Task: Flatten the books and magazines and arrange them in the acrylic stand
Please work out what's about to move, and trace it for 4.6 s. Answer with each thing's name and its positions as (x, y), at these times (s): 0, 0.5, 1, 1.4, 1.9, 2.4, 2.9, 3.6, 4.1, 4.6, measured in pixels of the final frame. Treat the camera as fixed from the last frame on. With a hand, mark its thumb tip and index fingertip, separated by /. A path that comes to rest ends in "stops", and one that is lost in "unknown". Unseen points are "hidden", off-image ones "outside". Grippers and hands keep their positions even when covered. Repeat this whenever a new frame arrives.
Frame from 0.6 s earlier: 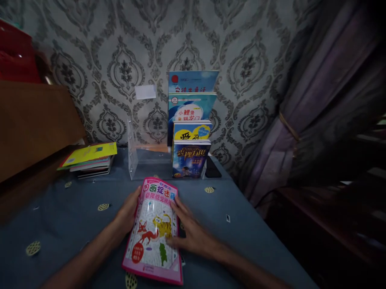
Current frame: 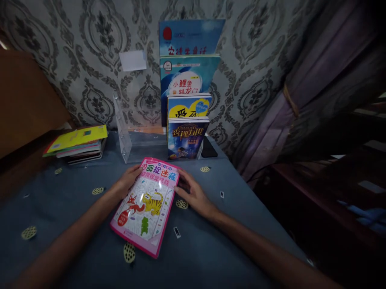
pink picture puzzle book: (147, 202) (142, 204) (142, 198) (142, 201) (143, 205) (149, 213) (149, 176) (141, 159) (121, 62) (122, 50)
left hand: (147, 168)/(147, 168) (158, 189)/(156, 183) (164, 200)/(161, 203) (161, 196)/(158, 205) (152, 186)/(149, 185) (147, 177)/(145, 177) (120, 156)/(129, 152) (115, 154)/(123, 154) (94, 61)/(98, 61) (95, 50)/(100, 45)
right hand: (173, 187)/(173, 169) (178, 183)/(175, 172) (183, 182)/(178, 170) (185, 182)/(179, 171) (182, 183)/(175, 177) (174, 191)/(173, 177) (174, 167)/(173, 178) (162, 153)/(162, 158) (151, 67)/(147, 71) (144, 48)/(141, 49)

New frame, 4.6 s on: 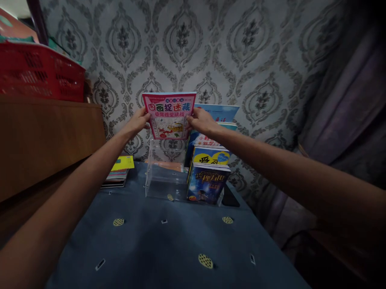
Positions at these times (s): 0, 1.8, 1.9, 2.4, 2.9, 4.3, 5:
pink picture puzzle book: (169, 116) (172, 127) stops
yellow workbook with red edge: (122, 163) (122, 163) (122, 163) (122, 163) (122, 163) (122, 163) (112, 164)
left hand: (154, 115)/(156, 112) (160, 124)/(161, 126) (160, 124)/(161, 125) (160, 125)/(161, 124) (160, 124)/(162, 125) (138, 141)/(137, 142) (128, 167)/(125, 167)
right hand: (184, 116)/(182, 116) (187, 107)/(187, 103) (188, 107)/(187, 103) (193, 108)/(190, 109) (192, 108)/(190, 110) (176, 182)/(164, 178) (175, 223)/(167, 223)

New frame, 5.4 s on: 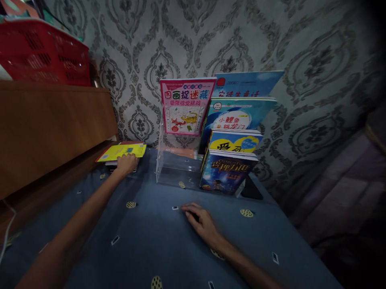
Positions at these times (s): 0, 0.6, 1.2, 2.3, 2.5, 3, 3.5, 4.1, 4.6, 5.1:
yellow workbook with red edge: (122, 152) (119, 163) (119, 200) (181, 250) (174, 240) (178, 230) (180, 229) stops
left hand: (137, 158)/(133, 159) (129, 177)/(130, 170) (114, 225)/(127, 212) (146, 286)/(176, 287) (139, 264)/(164, 268) (142, 241)/(170, 242) (160, 209)/(169, 202) (164, 198)/(169, 194) (181, 200)/(191, 195) (191, 202)/(202, 200)
right hand: (186, 212)/(177, 211) (186, 212)/(178, 211) (185, 213)/(178, 211) (208, 243)/(198, 240) (206, 257)/(196, 255) (208, 257)/(199, 258) (177, 212)/(170, 204) (197, 205)/(192, 194) (204, 200)/(196, 191) (205, 200)/(196, 190)

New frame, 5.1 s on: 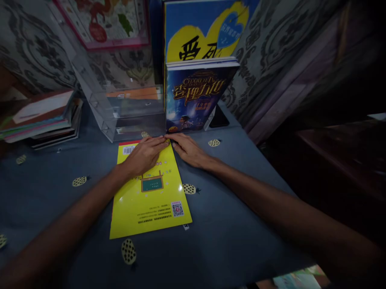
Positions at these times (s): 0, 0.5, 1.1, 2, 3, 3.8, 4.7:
left hand: (158, 151)/(170, 145) (162, 172)/(178, 168) (164, 176)/(179, 174) (166, 190)/(187, 188) (174, 210)/(187, 209) (172, 225)/(189, 223) (104, 261)/(127, 235)
right hand: (173, 144)/(162, 137) (170, 147)/(162, 139) (174, 156)/(163, 148) (181, 169)/(167, 168) (189, 183)/(173, 178) (196, 206)/(180, 204) (199, 223)/(177, 224)

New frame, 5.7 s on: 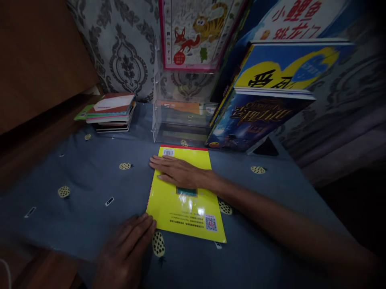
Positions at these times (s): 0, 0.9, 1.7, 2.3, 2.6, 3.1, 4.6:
yellow workbook with red edge: (185, 189) (186, 189) (190, 225) outside outside (187, 195) (189, 197)
left hand: (134, 240)/(158, 225) (144, 230)/(162, 217) (166, 218)/(173, 192) (136, 268)/(166, 258) outside/(160, 247) (168, 182)/(162, 161) (197, 236)/(210, 211)
right hand: (157, 176)/(148, 165) (185, 205)/(172, 183) outside/(197, 220) outside unknown

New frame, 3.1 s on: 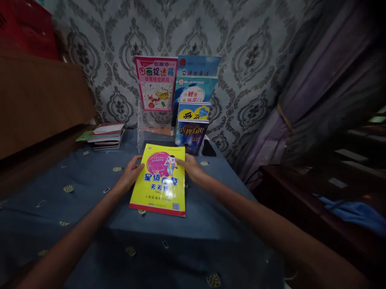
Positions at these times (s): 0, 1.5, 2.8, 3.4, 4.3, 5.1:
yellow workbook with red edge: (161, 177) (164, 183) (162, 182) (154, 175) (151, 171) (151, 167)
left hand: (149, 164)/(145, 158) (167, 199)/(176, 187) (179, 199)/(190, 191) (174, 200)/(173, 200) (168, 186)/(173, 180) (167, 181)/(173, 176)
right hand: (173, 157)/(174, 156) (171, 168)/(167, 163) (179, 163)/(174, 157) (178, 167)/(173, 164) (178, 185)/(173, 184) (175, 161)/(169, 159)

